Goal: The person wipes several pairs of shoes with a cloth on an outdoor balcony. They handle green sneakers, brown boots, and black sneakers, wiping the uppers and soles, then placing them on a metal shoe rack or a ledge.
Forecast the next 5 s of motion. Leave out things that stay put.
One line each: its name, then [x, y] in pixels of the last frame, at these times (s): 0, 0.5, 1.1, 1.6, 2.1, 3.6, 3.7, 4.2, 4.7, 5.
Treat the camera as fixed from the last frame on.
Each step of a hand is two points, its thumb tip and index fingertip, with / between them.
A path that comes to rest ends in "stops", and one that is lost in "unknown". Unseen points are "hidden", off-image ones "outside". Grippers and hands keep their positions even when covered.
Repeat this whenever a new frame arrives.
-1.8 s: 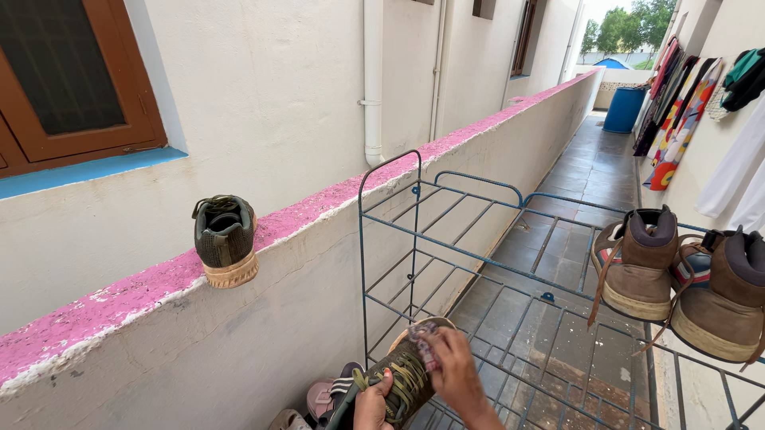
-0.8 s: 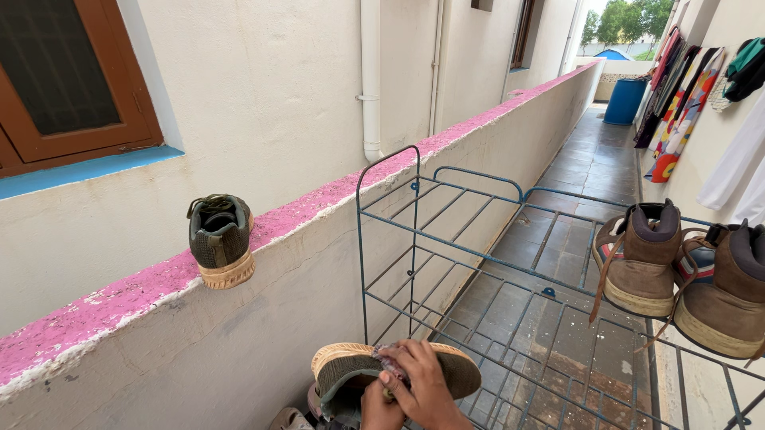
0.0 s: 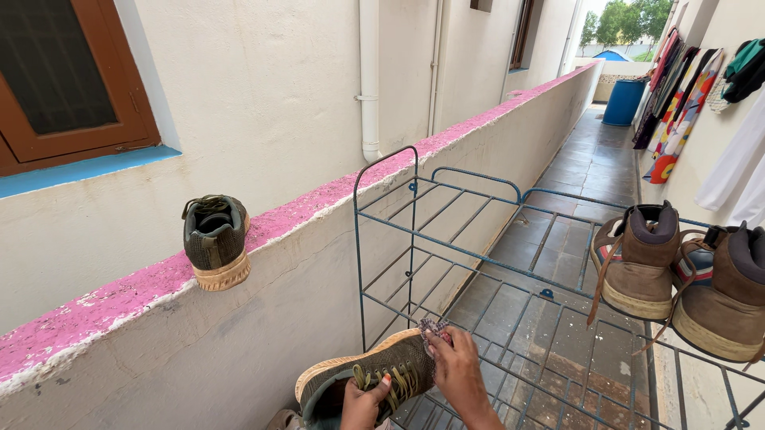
olive green sneaker: [377, 376] [381, 373] [413, 369] [397, 367] [398, 365] [382, 357] [392, 359] [361, 356] [367, 329] [343, 309]
pink checked cloth: [433, 334] [462, 326] [457, 385] [411, 349] [416, 319] [399, 342] [416, 316] [397, 392] [397, 377] [391, 319]
left hand: [387, 375]/[386, 367] [371, 370]/[370, 361] [415, 389]/[412, 364] [389, 366]/[392, 360] [386, 364]/[388, 357] [370, 357]/[374, 350] [380, 361]/[380, 353] [348, 352]/[363, 350] [382, 342]/[390, 334] [319, 323]/[321, 301]
right hand: [429, 347]/[425, 332] [463, 342]/[460, 332] [442, 326]/[452, 342] [408, 366]/[413, 355] [424, 331]/[423, 319] [403, 346]/[408, 340] [416, 323]/[420, 315] [388, 412]/[399, 387] [381, 368]/[398, 345] [385, 306]/[385, 293]

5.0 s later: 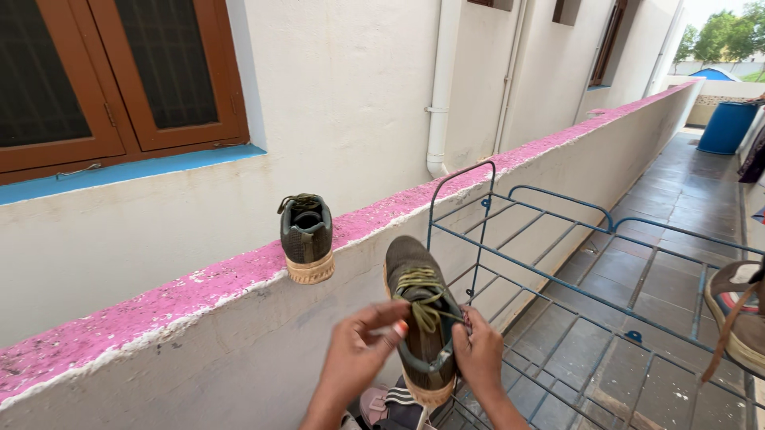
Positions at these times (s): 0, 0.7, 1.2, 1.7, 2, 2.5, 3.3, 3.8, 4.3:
olive green sneaker: [421, 317] [375, 215] [366, 219] stops
olive green sneaker: [307, 238] [312, 227] [304, 228] [333, 227] [414, 279] [464, 352] [481, 369] [458, 359] [463, 362]
pink checked cloth: [464, 333] [408, 244] [402, 245] [411, 283] [447, 358] [465, 354] [493, 347] [479, 412] [481, 407]
left hand: [402, 326]/[402, 306] [337, 259]/[310, 222] [323, 243]/[298, 236] [353, 294]/[335, 288] [423, 363]/[426, 357] [451, 377]/[444, 363] [481, 394]/[461, 356] [452, 381]/[437, 361] [452, 375]/[438, 356]
right hand: [459, 320]/[459, 306] [405, 201]/[409, 202] [395, 205]/[408, 220] [402, 251]/[403, 255] [435, 310]/[431, 303] [486, 376]/[480, 362] [497, 349]/[499, 336] [488, 419]/[481, 400] [475, 423]/[477, 405]

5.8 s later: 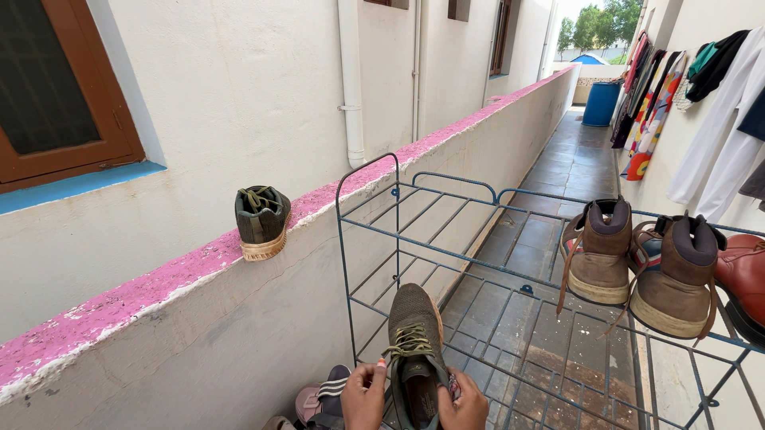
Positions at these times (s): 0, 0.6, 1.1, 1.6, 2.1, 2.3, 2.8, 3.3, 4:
olive green sneaker: [416, 352] [415, 353] [406, 363] [398, 368] [392, 374] [391, 376] [395, 373] [399, 360] [387, 348]
pink checked cloth: [453, 388] [436, 367] [419, 347] [400, 356] [411, 358] [433, 337] [427, 337] [415, 326] [402, 379]
left hand: [381, 363]/[380, 371] [408, 353]/[412, 356] [410, 380]/[405, 365] [403, 385]/[401, 368] [402, 387]/[399, 372] [403, 388]/[398, 372] [394, 383]/[387, 371] [381, 373]/[388, 368] [372, 365]/[382, 362]
right hand: [443, 384]/[449, 367] [416, 398]/[421, 382] [424, 367]/[420, 343] [407, 362]/[399, 351] [419, 359]/[412, 348] [440, 346]/[435, 335] [427, 348]/[424, 340] [421, 341]/[417, 327] [399, 381]/[401, 378]

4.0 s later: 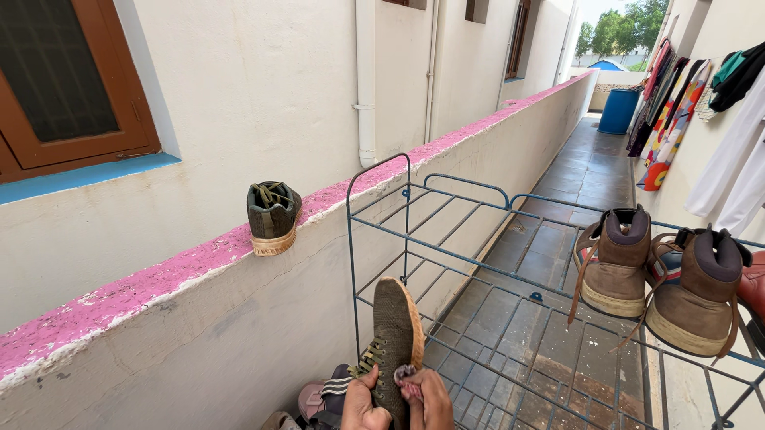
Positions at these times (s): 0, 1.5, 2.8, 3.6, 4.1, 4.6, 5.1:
olive green sneaker: [393, 350] [392, 366] [384, 372] [388, 375] [387, 373] [392, 360] [392, 353]
pink checked cloth: [408, 382] [427, 320] [397, 345] [389, 351] [390, 348] [407, 360] [398, 382]
left hand: [378, 367]/[388, 363] [388, 376]/[378, 366] [396, 395]/[396, 382] [400, 392]/[398, 388] [398, 390]/[398, 379] [378, 371]/[383, 368] [376, 368]/[383, 366]
right hand: [405, 384]/[407, 381] [427, 351]/[428, 328] [417, 360]/[403, 349] [409, 364]/[401, 349] [410, 362]/[402, 345] [416, 387]/[406, 364] [398, 390]/[400, 381]

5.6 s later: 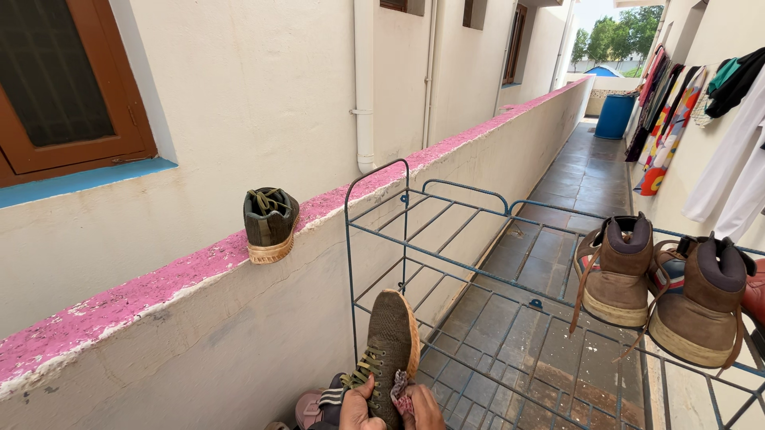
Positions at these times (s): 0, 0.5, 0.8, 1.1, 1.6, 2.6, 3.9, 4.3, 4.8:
olive green sneaker: [388, 356] [395, 341] [389, 353] [386, 363] [387, 360] [383, 353] [384, 358] [386, 338] [393, 340]
pink checked cloth: [402, 392] [417, 399] [416, 384] [416, 368] [383, 396] [380, 398] [393, 389] [399, 404] [366, 409]
left hand: [371, 369]/[385, 370] [386, 357]/[391, 355] [409, 379]/[396, 365] [372, 369]/[375, 378] [363, 371]/[373, 371] [358, 365]/[369, 366] [360, 367]/[369, 375] [385, 360]/[383, 348] [410, 405]/[401, 374]
right hand: [400, 399]/[404, 390] [405, 399]/[417, 376] [401, 389]/[410, 379] [423, 354]/[425, 345] [385, 405]/[380, 391] [388, 407]/[381, 395] [407, 415]/[398, 396] [379, 413]/[410, 368] [401, 384]/[415, 362]

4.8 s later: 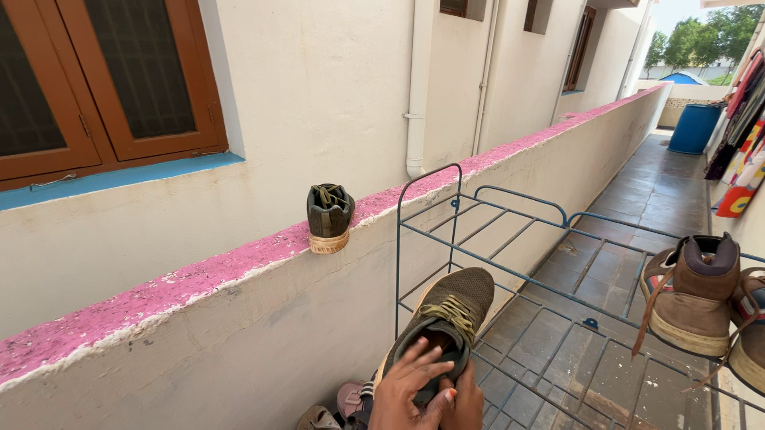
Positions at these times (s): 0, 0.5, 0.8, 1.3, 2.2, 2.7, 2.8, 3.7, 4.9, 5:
olive green sneaker: [330, 217] [330, 217] [330, 217] [332, 214] [579, 240] [584, 248] [582, 247] [586, 245] [587, 254] [586, 256]
olive green sneaker: [439, 331] [335, 297] [259, 272] [260, 239] [497, 219] [540, 225] [536, 227] [529, 227] [534, 236] [536, 236]
pink checked cloth: [410, 391] [369, 387] [383, 317] [351, 277] [580, 313] [576, 315] [569, 313] [575, 325] [599, 326] [610, 333]
left hand: [456, 390]/[448, 361] [350, 375]/[312, 333] [288, 334]/[245, 308] [286, 286]/[247, 263] [508, 253]/[481, 227] [547, 254]/[523, 224] [544, 253]/[519, 226] [534, 265]/[496, 219] [531, 272]/[514, 220] [529, 274]/[520, 225]
right hand: [443, 375]/[456, 356] [352, 337]/[364, 315] [360, 285]/[366, 261] [329, 242]/[335, 209] [555, 272]/[577, 247] [557, 272]/[577, 248] [553, 271]/[572, 247] [560, 280]/[587, 234] [575, 286]/[589, 253] [582, 293]/[588, 255]

